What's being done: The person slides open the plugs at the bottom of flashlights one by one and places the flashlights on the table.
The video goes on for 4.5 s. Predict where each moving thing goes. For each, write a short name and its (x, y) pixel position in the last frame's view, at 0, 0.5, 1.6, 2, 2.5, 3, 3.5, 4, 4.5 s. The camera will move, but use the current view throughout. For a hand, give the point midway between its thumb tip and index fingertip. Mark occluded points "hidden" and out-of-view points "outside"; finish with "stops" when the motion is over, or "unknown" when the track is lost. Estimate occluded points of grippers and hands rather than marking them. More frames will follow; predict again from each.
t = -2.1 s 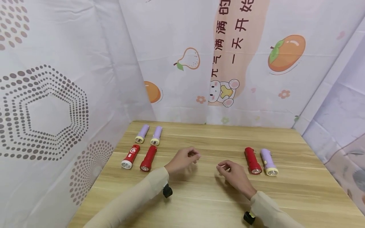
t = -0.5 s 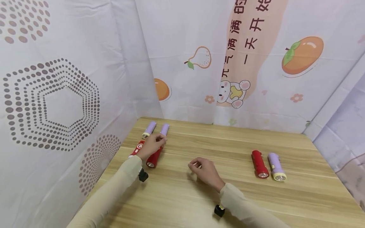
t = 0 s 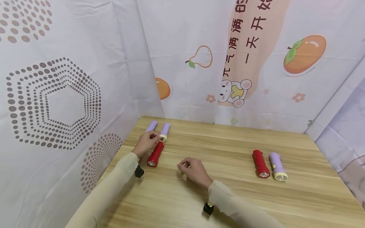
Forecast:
left hand: (157, 138) (156, 139) (159, 144) (159, 144) (159, 145) (158, 144) (158, 143) stops
right hand: (177, 167) (166, 166) (154, 165) (153, 164) (152, 165) (152, 166) (151, 167) (151, 165) (155, 165)

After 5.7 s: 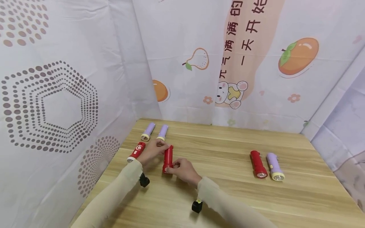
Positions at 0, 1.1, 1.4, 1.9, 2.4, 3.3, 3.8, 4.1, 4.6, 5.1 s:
plain red flashlight: (168, 159) (187, 166) (193, 168) (201, 171) (204, 173) stops
left hand: (166, 147) (185, 153) (190, 154) (198, 157) (201, 159) (203, 158) (203, 157) (205, 156) (207, 160) (208, 165)
right hand: (166, 171) (186, 179) (193, 180) (200, 183) (204, 185) stops

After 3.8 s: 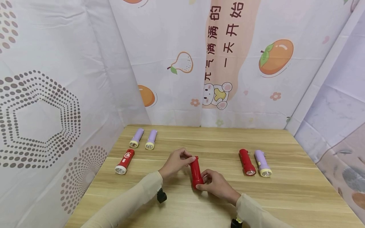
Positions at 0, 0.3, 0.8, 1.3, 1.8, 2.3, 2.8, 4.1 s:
left hand: (192, 159) (194, 159) (196, 162) (197, 167) (199, 172) (199, 170) stops

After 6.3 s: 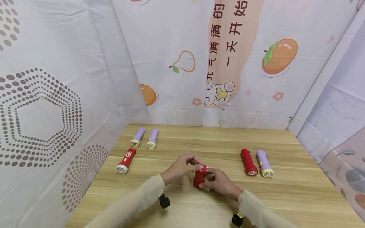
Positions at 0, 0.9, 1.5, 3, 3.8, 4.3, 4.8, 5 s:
plain red flashlight: (200, 176) (200, 177) (200, 177) (200, 176) (202, 172) (205, 166) (209, 165) (211, 163)
left hand: (201, 168) (202, 168) (202, 168) (201, 172) (202, 163) (204, 154) (208, 153) (211, 152)
right hand: (198, 181) (198, 181) (198, 181) (197, 182) (201, 182) (204, 177) (207, 176) (210, 175)

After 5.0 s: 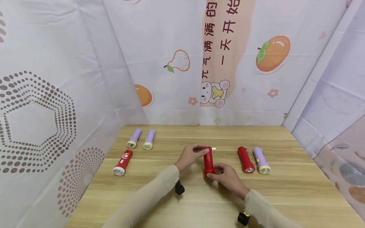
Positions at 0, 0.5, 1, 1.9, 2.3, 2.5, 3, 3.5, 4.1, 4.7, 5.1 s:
plain red flashlight: (209, 161) (212, 161) (216, 159) (223, 157) stops
left hand: (208, 150) (211, 149) (215, 147) (222, 146) (223, 147) (224, 147) (224, 147) (224, 149) (224, 150) (215, 150) (207, 153)
right hand: (208, 173) (212, 172) (217, 170) (224, 167) (226, 166) (227, 167) (227, 165) (227, 165) (227, 164) (228, 161) (222, 161)

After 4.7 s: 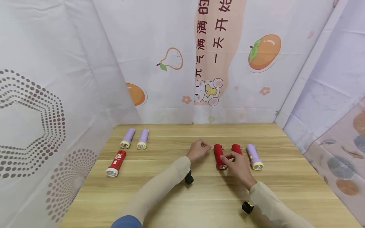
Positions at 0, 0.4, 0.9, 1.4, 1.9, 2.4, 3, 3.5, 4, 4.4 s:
left hand: (209, 148) (201, 151) (193, 160) (181, 156) (166, 147) (152, 142) (141, 136) (139, 133) stops
right hand: (222, 159) (216, 159) (211, 163) (200, 163) (186, 165) (177, 163) (166, 159) (150, 157) (145, 153) (144, 151)

